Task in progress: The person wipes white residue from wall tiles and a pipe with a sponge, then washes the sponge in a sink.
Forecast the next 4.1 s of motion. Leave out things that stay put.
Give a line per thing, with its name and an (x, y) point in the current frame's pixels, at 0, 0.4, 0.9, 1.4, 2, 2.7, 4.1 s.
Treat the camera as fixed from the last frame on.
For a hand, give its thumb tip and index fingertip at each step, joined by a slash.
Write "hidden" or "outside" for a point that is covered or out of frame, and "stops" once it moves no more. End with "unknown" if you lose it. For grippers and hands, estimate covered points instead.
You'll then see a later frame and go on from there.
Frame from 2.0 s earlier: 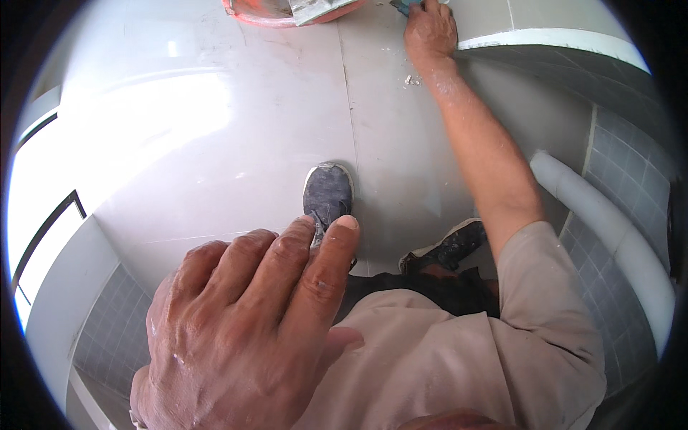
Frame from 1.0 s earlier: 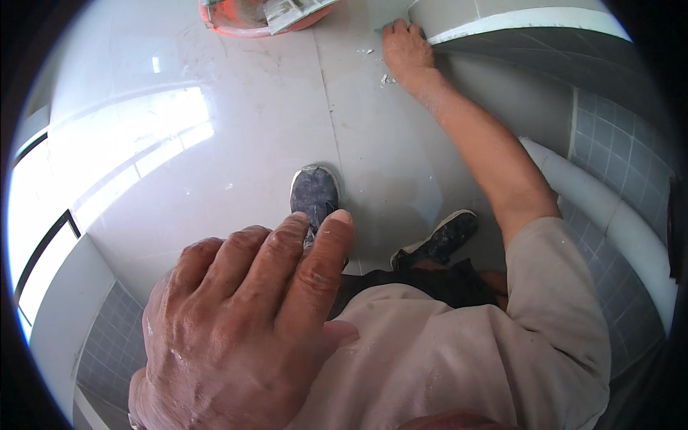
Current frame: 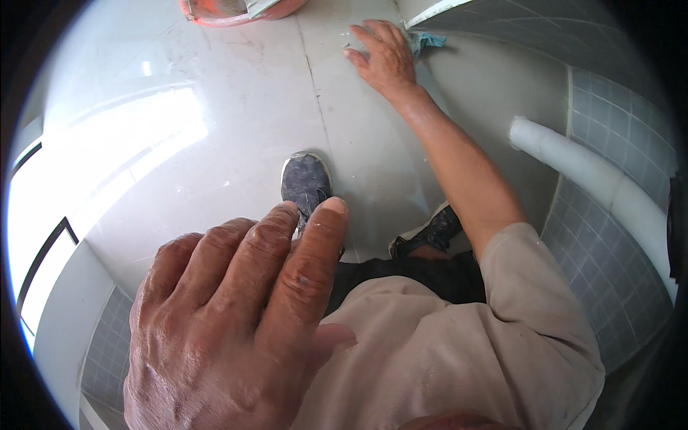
left hand: (300, 292)/(330, 220) (349, 309)/(370, 199) (297, 291)/(319, 209) (356, 318)/(323, 179) (359, 315)/(319, 190) (368, 297)/(315, 168) (348, 300)/(264, 165)
right hand: (358, 48)/(356, 31) (393, 43)/(383, 34) (389, 70)/(379, 53) (380, 67)/(372, 64) outside (394, 72)/(372, 63) (361, 176)/(356, 173)

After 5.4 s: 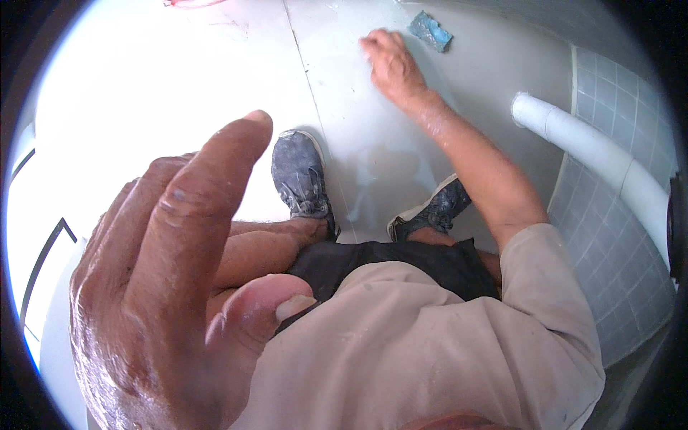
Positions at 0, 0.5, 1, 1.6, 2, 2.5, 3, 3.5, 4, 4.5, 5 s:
blue sponge: (431, 31) (431, 31) (431, 31) (431, 31) (431, 31) (391, 45) hidden hidden outside hidden (170, 252)
left hand: (332, 262)/(224, 108) (283, 249)/(193, 120) (268, 231)/(191, 111) (234, 241)/(171, 139) (184, 203)/(143, 110) (176, 3)/(164, 8) outside unknown
right hand: (371, 55)/(366, 42) (384, 69)/(377, 59) (351, 7)/(345, 1) (356, 6)/(350, 6) outside (394, 48)/(396, 39) unknown

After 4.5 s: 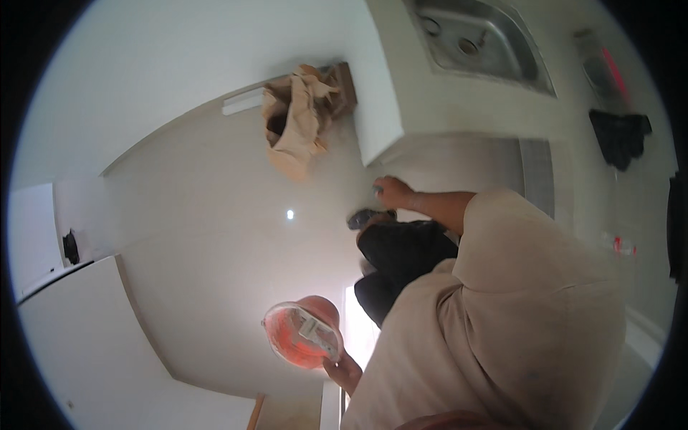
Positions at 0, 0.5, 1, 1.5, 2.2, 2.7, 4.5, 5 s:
blue sponge: (377, 190) (458, 261) (474, 224) (545, 88) (524, 34) (512, 65) (503, 80) (483, 89)
orange bucket with plastering tools: (303, 333) (263, 327) (240, 260) (316, 261) (426, 268) (441, 257) (437, 272) (452, 262)
left hand: (322, 357)/(324, 346) (271, 354)/(274, 346) (235, 295)/(234, 282) (327, 351)/(309, 320) (447, 402)/(394, 357) (442, 397)/(401, 361) (456, 412)/(402, 375) (463, 400)/(417, 370)
right hand: (379, 194)/(376, 186) (456, 259)/(457, 261) (493, 206)/(481, 208) (559, 74)/(551, 72) (533, 24)/(525, 19) (515, 45)/(506, 38) (506, 78)/(515, 71) (477, 91)/(474, 92)

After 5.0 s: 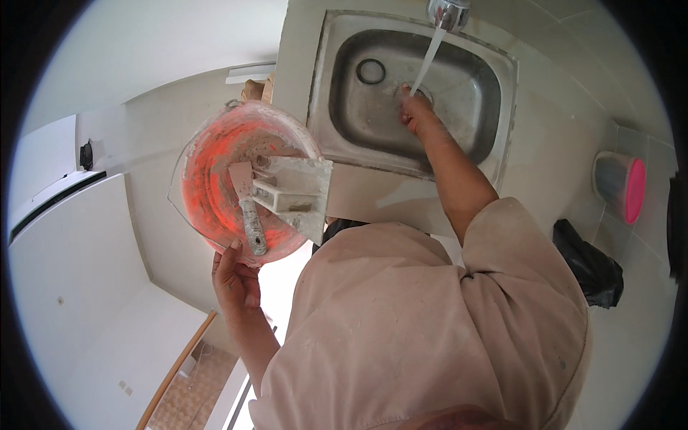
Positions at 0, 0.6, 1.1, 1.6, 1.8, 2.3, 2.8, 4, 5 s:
blue sponge: (409, 97) (392, 94) (380, 93) (423, 112) (466, 89) (417, 148) (382, 59) (363, 90) (370, 109)
orange bucket with plastering tools: (251, 183) (245, 186) (241, 195) (241, 195) (244, 192) (240, 198) (238, 198) (247, 182) (246, 187)
left hand: (235, 243)/(232, 226) (233, 246)/(227, 230) (230, 254)/(230, 243) (231, 254)/(227, 241) (230, 256)/(230, 243) (230, 257)/(227, 246) (227, 260)/(226, 248) (229, 246)/(229, 234) (230, 246)/(227, 231)
right hand: (398, 98)/(398, 98) (448, 83)/(448, 75) (393, 96)/(387, 89) (436, 115)/(428, 109) (468, 102)/(462, 96) (432, 146)/(424, 140) (382, 74)/(379, 64) (355, 92)/(358, 90) (377, 122)/(369, 113)

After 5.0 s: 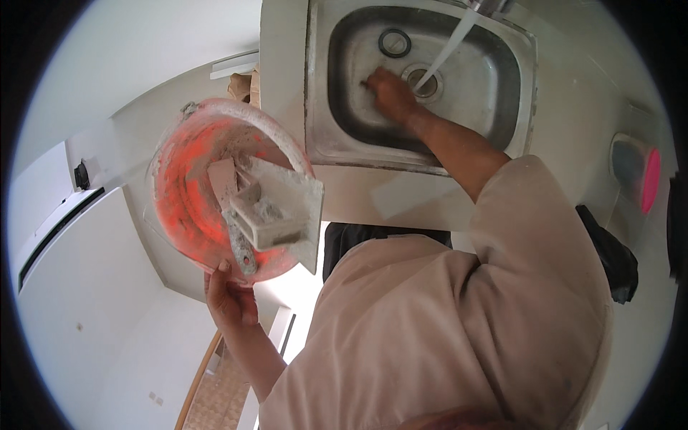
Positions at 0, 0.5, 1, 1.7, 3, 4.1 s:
blue sponge: (367, 85) (374, 70) (428, 72) (495, 83) (420, 130) (414, 54)
left hand: (222, 261)/(218, 243) (222, 262)/(217, 244) (217, 264)/(217, 246) (222, 258)/(218, 237) (223, 265)/(219, 246) (223, 252)/(214, 229)
right hand: (375, 98)/(365, 89) (391, 84)/(381, 73) (468, 70)/(468, 61) (487, 87)/(489, 84) (419, 137)/(421, 135) (418, 39)/(418, 37)

